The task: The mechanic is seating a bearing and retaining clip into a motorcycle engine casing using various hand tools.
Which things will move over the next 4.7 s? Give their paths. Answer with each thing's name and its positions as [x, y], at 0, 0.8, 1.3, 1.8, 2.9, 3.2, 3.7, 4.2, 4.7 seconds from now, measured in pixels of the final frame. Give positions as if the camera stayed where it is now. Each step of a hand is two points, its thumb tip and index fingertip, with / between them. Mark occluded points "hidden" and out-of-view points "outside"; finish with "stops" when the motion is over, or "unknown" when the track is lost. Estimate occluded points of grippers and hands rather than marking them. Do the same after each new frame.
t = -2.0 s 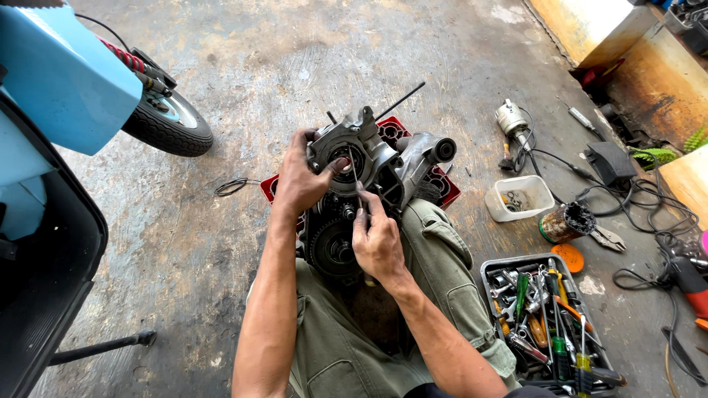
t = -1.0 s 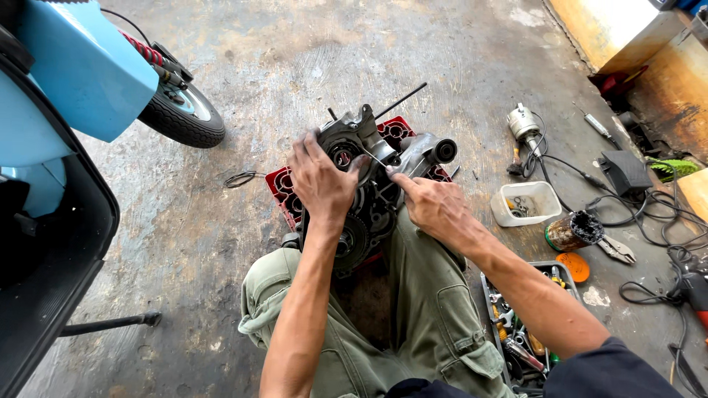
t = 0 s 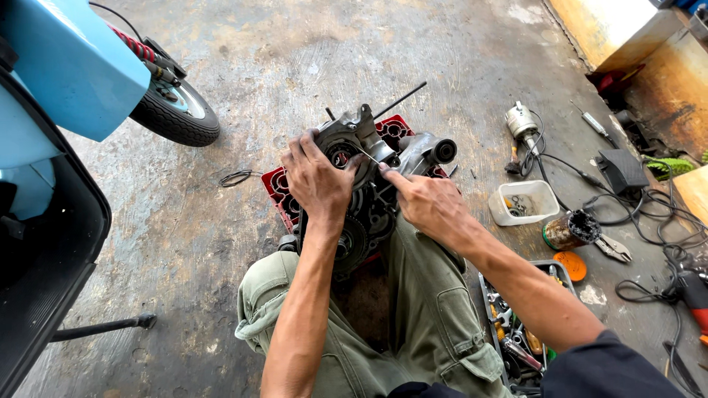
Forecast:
left hand: [366, 154]/[314, 134] [369, 149]/[313, 133] [368, 150]/[315, 134] [368, 152]/[313, 133] [364, 155]/[315, 136] [360, 155]/[315, 135] [359, 153]/[317, 135] [354, 155]/[316, 135] [308, 140]/[313, 134]
right hand: [400, 190]/[385, 173] [405, 182]/[391, 171] [406, 180]/[394, 172] [403, 182]/[392, 173] [400, 179]/[388, 170] [397, 176]/[384, 163] [394, 185]/[380, 175] [386, 184]/[374, 176] [405, 189]/[389, 173]

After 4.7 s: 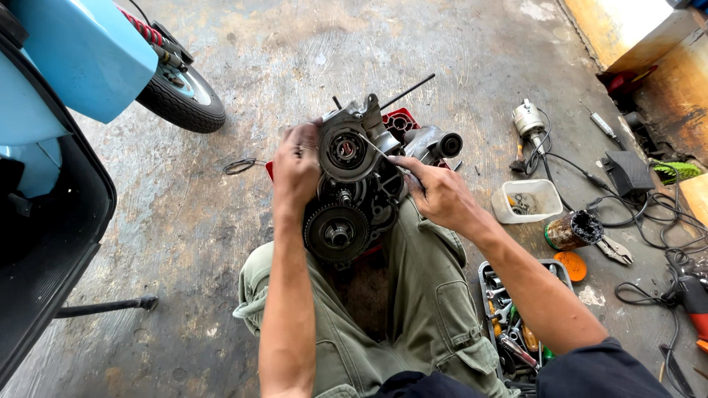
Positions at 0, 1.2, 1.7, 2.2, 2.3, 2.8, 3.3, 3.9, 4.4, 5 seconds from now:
screwdriver with black and yellow handle: [405, 169] [399, 134] [405, 140] [397, 138] [396, 137] [397, 136] [397, 140] [394, 130] [394, 136] [390, 140]
grey engine casing with gears: [365, 179] [356, 183] [355, 184] [351, 186] stops
left hand: [313, 127]/[319, 122] [329, 155]/[329, 151] [319, 166]/[301, 125] [318, 171]/[308, 131] [315, 175]/[305, 132] [313, 179]/[306, 131] stops
right hand: [408, 180]/[393, 162] [377, 141]/[362, 137] [354, 150]/[342, 150] [352, 153]/[339, 155] [352, 152]/[339, 155] [358, 157]/[343, 160] [358, 157]/[342, 155] [355, 149]/[339, 154] [355, 154]/[340, 156] [344, 154]/[327, 156]

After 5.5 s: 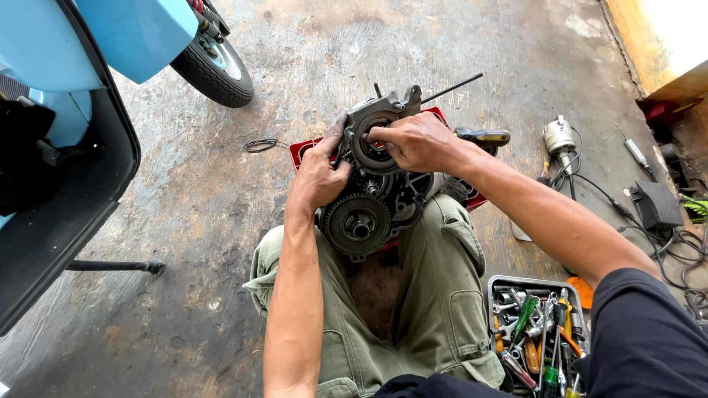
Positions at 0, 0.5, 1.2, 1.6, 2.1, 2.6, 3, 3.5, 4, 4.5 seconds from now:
screwdriver with black and yellow handle: [438, 136] [441, 139] [443, 132] [445, 135] [448, 135] [439, 132] [439, 129] [439, 128] [441, 120] [442, 123]
left hand: [343, 167]/[347, 114] [344, 166]/[349, 113] [365, 141]/[368, 129] [372, 140]/[365, 143] [361, 144]/[349, 107] [348, 139]/[337, 113] [350, 138]/[346, 115] stops
right hand: [384, 141]/[369, 143] [387, 141]/[370, 144] [388, 144]/[384, 133] [392, 141]/[384, 134] [420, 141]/[402, 140] [411, 139]/[398, 142] [412, 137]/[402, 142] [412, 137]/[401, 142] [412, 130]/[402, 133] [413, 132]/[396, 136]

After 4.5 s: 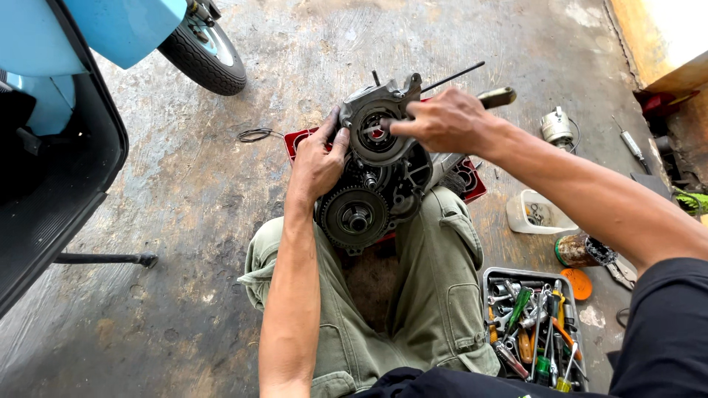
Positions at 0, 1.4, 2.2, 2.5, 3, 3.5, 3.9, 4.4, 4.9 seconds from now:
left hand: [346, 128]/[342, 103] [365, 139]/[336, 102] stops
right hand: [411, 123]/[393, 127] [410, 131]/[400, 136] stops

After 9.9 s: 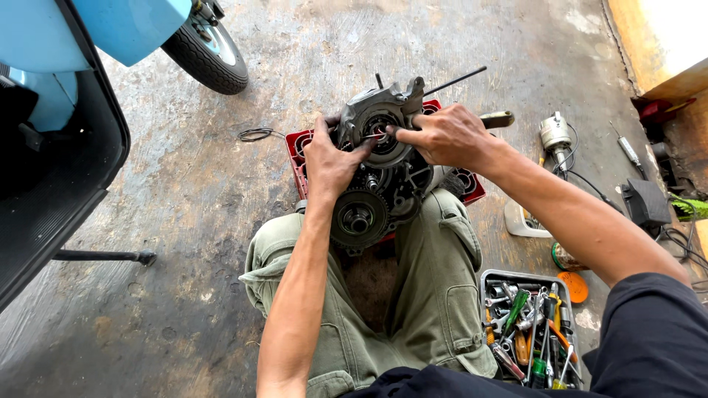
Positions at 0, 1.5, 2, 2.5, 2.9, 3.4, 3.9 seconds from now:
screwdriver with black and yellow handle: [439, 127] [438, 125] [437, 126] [437, 124] [436, 126] [438, 125] [454, 125]
right hand: [413, 137]/[404, 138] [413, 134]/[399, 135] [414, 135]/[404, 135] [413, 133]/[402, 135] [411, 135]/[400, 136] [410, 133]/[401, 133] [428, 128]/[418, 130]

